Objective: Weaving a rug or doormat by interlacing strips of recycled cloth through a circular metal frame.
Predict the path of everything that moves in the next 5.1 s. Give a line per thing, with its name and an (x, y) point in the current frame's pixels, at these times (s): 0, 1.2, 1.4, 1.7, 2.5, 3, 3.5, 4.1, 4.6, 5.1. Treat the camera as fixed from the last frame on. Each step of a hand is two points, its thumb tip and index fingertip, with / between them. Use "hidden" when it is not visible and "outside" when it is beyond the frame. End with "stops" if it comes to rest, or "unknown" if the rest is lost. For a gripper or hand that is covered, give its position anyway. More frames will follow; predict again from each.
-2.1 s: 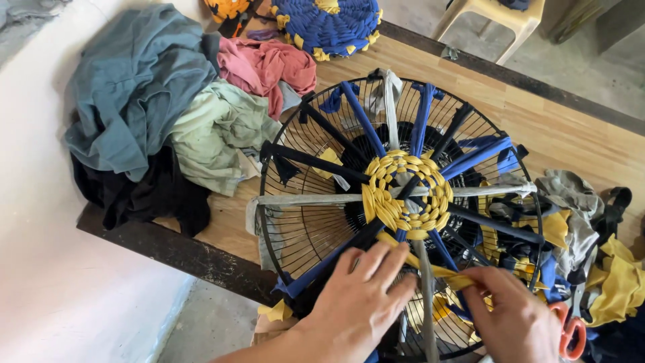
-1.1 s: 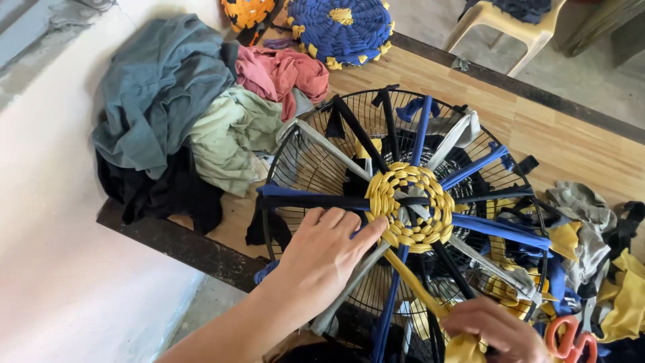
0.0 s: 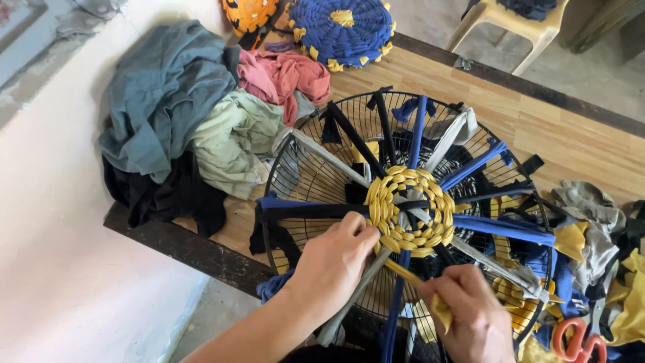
yellow cloth strip: (415, 282) (405, 298) (391, 279) (397, 282) (445, 275) (451, 269) (442, 297) (407, 275) (408, 270) (456, 265)
left hand: (365, 251)/(370, 240) (409, 344)/(419, 333) (397, 341)/(393, 334) (403, 349)/(407, 342) (364, 297)/(374, 273) (342, 264)/(351, 248) (427, 334)/(444, 307) (418, 349)/(407, 313) (410, 348)/(412, 304) (363, 333)/(358, 319)
right hand: (421, 294)/(425, 287) (440, 303)/(440, 287) (432, 337)/(427, 314) (435, 339)/(412, 285) (483, 288)/(482, 293) (488, 269)/(497, 285) (467, 312)/(464, 320) (433, 311)/(421, 277) (446, 306)/(445, 295) (481, 264)/(481, 261)

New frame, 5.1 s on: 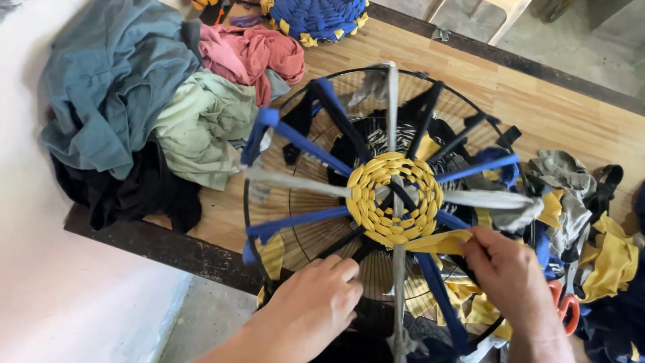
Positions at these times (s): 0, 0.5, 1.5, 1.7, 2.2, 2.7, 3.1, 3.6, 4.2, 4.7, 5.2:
yellow cloth strip: (441, 243) (424, 248) (436, 245) (435, 251) (441, 231) (437, 236) (440, 233) (438, 213) (435, 218) stops
orange-handled scissors: (566, 290) (566, 290) (566, 290) (576, 296) outside (532, 225) (520, 216) (490, 295) (476, 290) (473, 284) (475, 283)
left hand: (351, 318)/(345, 304) (371, 263)/(381, 256) (427, 237)/(424, 236) (423, 242)/(418, 246) (435, 244)/(430, 241) (432, 243)/(432, 236) (435, 243)/(433, 231) (431, 223)/(429, 225) (426, 227)/(426, 227) (429, 227)/(430, 226) (429, 228)/(430, 224)
right hand: (465, 241)/(465, 238) (439, 249)/(450, 262) (565, 294)/(578, 310) (544, 295)/(563, 317) (605, 328)/(588, 296) (448, 248)/(464, 235) (449, 232)/(468, 220) (478, 325)/(476, 307) (461, 322)/(472, 298) (462, 317)/(473, 308) (469, 313)/(489, 315)

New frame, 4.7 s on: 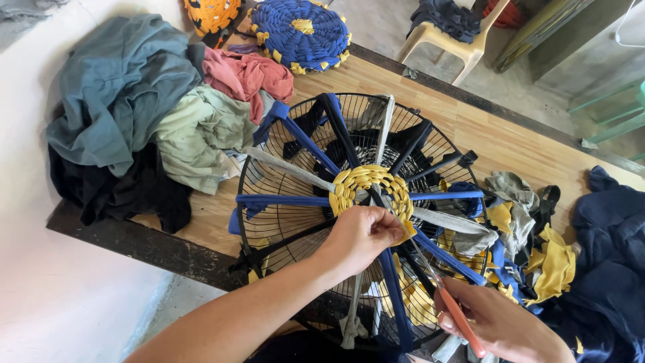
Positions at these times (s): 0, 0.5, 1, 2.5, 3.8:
yellow cloth strip: (405, 231) (403, 231) (405, 232) (395, 247) (397, 252)
orange-handled scissors: (435, 277) (438, 278) (445, 284) (574, 278) (570, 292)
left hand: (400, 235)/(401, 235) (399, 235)/(401, 233) (400, 236)/(402, 235) (391, 244)/(391, 244) (395, 249)/(392, 247)
right hand: (429, 315)/(439, 309) (436, 312)/(453, 314) (445, 314)/(460, 323) (532, 277)/(534, 298) (453, 297)/(460, 285)

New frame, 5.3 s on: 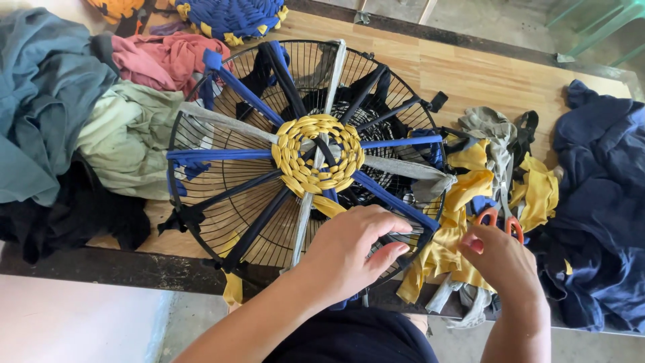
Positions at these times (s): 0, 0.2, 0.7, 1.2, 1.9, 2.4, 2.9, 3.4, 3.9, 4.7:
orange-handled scissors: (504, 212) (504, 212) (504, 212) (504, 212) (527, 217) (533, 239) stops
long light grey cloth strip: hidden hidden hidden hidden hidden hidden hidden (507, 133) (505, 157) (472, 187)
bunch of grey, yellow and black cloth scraps: (489, 144) (489, 144) (489, 144) (489, 144) (489, 144) (489, 144) (518, 132) (493, 133) stops
left hand: (407, 252)/(404, 230) (403, 250)/(403, 232) (433, 263)/(430, 190) (388, 252)/(391, 219) (388, 252)/(389, 227) (390, 253)/(390, 230) (386, 253)/(388, 231) (387, 255)/(386, 233) (383, 253)/(384, 231) (406, 256)/(417, 242)
right hand: (460, 242)/(465, 238) (430, 237)/(435, 226) (488, 225)/(485, 210) (471, 175)/(506, 158) (507, 211)/(514, 215) (522, 191)/(539, 190) (541, 132)/(557, 112) (536, 134)/(567, 106) (517, 163)/(528, 159) (442, 234)/(440, 208)

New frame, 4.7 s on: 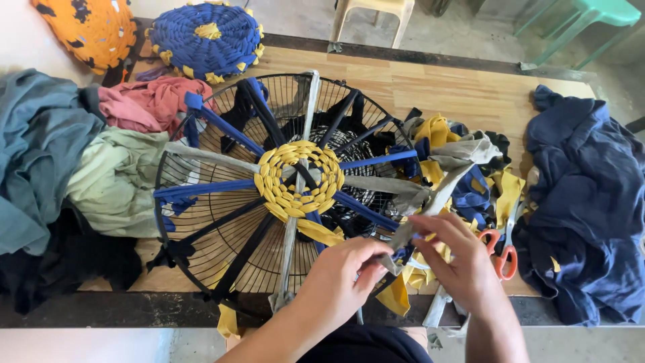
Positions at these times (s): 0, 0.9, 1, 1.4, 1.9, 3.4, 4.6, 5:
long light grey cloth strip: (438, 197) (365, 196) (350, 202) (398, 199) (384, 204) (380, 213) (395, 189) (314, 219)
left hand: (383, 268)/(391, 253) (269, 195)/(272, 187) (279, 201)/(286, 200) (304, 219)/(313, 217) (332, 242)/(328, 232) (318, 244)/(311, 243) (208, 201)/(214, 198) (66, 155)/(56, 148)
right hand: (416, 244)/(412, 220) (413, 204)/(413, 192) (374, 201)/(372, 189) (326, 221)/(323, 205) (340, 250)/(339, 237) (426, 191)/(425, 181) (592, 185)/(591, 191) (483, 186)/(473, 174)

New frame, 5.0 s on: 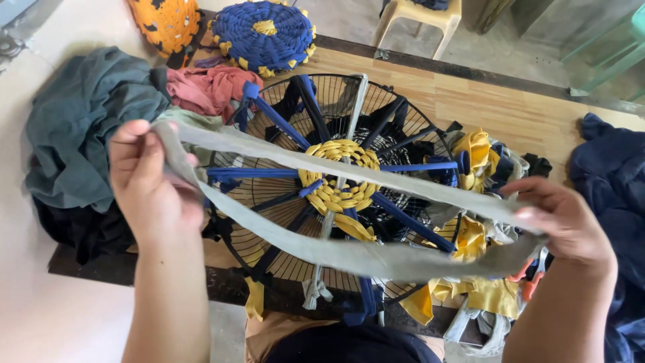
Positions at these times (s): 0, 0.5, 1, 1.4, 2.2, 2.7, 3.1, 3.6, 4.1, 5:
orange-handled scissors: (534, 268) (534, 268) (534, 268) (539, 269) (462, 265) (417, 287) (424, 289) (416, 285) (418, 281) (417, 277)
long light grey cloth strip: (353, 217) (434, 203) (322, 192) (327, 203) (326, 201) (311, 203) (310, 199) (303, 196) (314, 197) (314, 197)
left hand: (152, 135)/(146, 128) (430, 238)/(421, 218) (305, 156)/(310, 135) (316, 172)/(313, 173) (342, 196)/(334, 180) (343, 200)/(349, 190) (344, 199)/(348, 198) (347, 204)/(354, 195) (363, 218)/(367, 229) (370, 232)/(370, 239)
right hand: (521, 204)/(511, 191) (485, 176)/(465, 163) (561, 225)/(556, 225) (523, 270)/(535, 293) (489, 308)/(450, 303) (441, 330)/(413, 306) (445, 301)/(422, 304) (414, 297)/(409, 323) (445, 294)/(411, 297) (444, 315)/(419, 294)

